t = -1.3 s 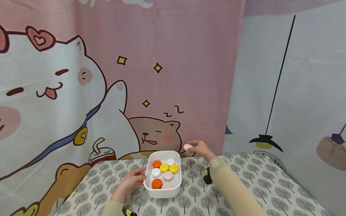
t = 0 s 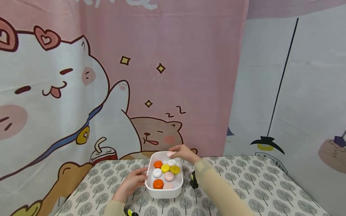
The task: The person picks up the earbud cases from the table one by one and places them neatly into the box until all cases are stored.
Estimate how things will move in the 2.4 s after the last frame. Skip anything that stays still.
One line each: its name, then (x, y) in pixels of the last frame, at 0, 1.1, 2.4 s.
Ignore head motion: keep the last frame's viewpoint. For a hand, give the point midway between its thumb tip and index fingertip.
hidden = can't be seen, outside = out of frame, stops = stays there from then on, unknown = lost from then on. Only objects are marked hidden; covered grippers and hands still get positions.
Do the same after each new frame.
pink earbud case: (171, 154) (161, 166) (163, 177)
right hand: (172, 155) (163, 168) (167, 173)

